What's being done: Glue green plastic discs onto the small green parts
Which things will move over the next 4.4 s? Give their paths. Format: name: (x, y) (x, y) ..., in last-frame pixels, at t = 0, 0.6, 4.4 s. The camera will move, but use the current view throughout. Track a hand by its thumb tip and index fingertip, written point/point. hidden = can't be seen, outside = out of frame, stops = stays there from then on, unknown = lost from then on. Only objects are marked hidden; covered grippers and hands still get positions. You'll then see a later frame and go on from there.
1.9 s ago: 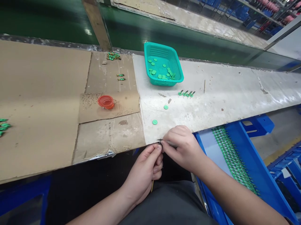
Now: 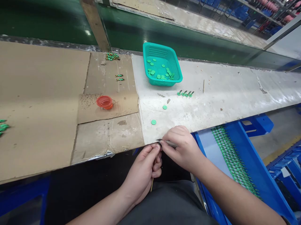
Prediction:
wooden glue applicator stick with needle tip: (155, 167) (155, 167) (144, 91)
small knife with pale wrapped handle: (169, 143) (170, 139) (206, 88)
right hand: (163, 139)/(166, 147) (165, 136)/(167, 145) (121, 100)/(112, 96)

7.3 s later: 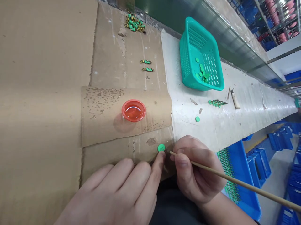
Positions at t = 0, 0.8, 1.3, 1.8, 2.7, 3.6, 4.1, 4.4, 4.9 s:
wooden glue applicator stick with needle tip: (235, 181) (249, 141) (207, 96) (204, 97) (226, 188) (223, 187) (248, 181) (185, 164) (194, 168)
right hand: (179, 154)/(175, 161) (185, 132)/(186, 137) (144, 103)/(149, 120) (142, 102)/(146, 119) (183, 154)/(179, 167) (178, 155)/(176, 167) (197, 155)/(196, 151) (175, 152)/(165, 159) (180, 158)/(179, 159)

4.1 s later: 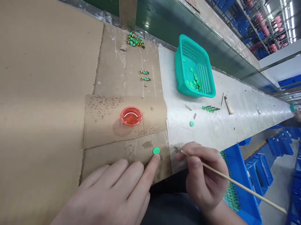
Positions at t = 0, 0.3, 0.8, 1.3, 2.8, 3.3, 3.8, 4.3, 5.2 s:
wooden glue applicator stick with needle tip: (230, 180) (178, 166) (186, 170) (227, 196) (227, 138) (228, 146) (191, 124) (195, 125) (192, 129)
small green and gold figurine: hidden hidden (144, 173) (199, 192) (158, 153) (165, 155) hidden hidden hidden
left hand: (141, 182)/(156, 156) (140, 181)/(157, 163) (145, 179)/(135, 179) (206, 198)/(189, 184) (157, 156)/(156, 154) (161, 160)/(167, 158) (162, 157)/(166, 153) (163, 156)/(167, 156) (163, 157)/(166, 157)
right hand: (189, 158)/(187, 153) (169, 155)/(159, 161) (173, 161)/(172, 161) (206, 213)/(198, 186) (216, 141)/(223, 140) (206, 155)/(206, 159) (179, 151)/(185, 162) (175, 156)/(181, 167) (174, 159)/(174, 166)

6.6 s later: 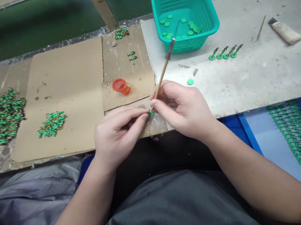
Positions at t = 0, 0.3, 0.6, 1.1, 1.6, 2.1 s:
wooden glue applicator stick with needle tip: (165, 66) (158, 66) (154, 67) (147, 73) (191, 85) (209, 96)
green plastic disc: (151, 114) (151, 114) (151, 114) (150, 114) (139, 149) (163, 109)
small green and gold figurine: (150, 112) (150, 112) (151, 112) (142, 122) (121, 143) (163, 101)
right hand: (155, 102)/(161, 110) (154, 102)/(161, 112) (151, 104)/(159, 113) (149, 104)/(156, 114) (174, 102)/(175, 109) (195, 107)/(192, 114)

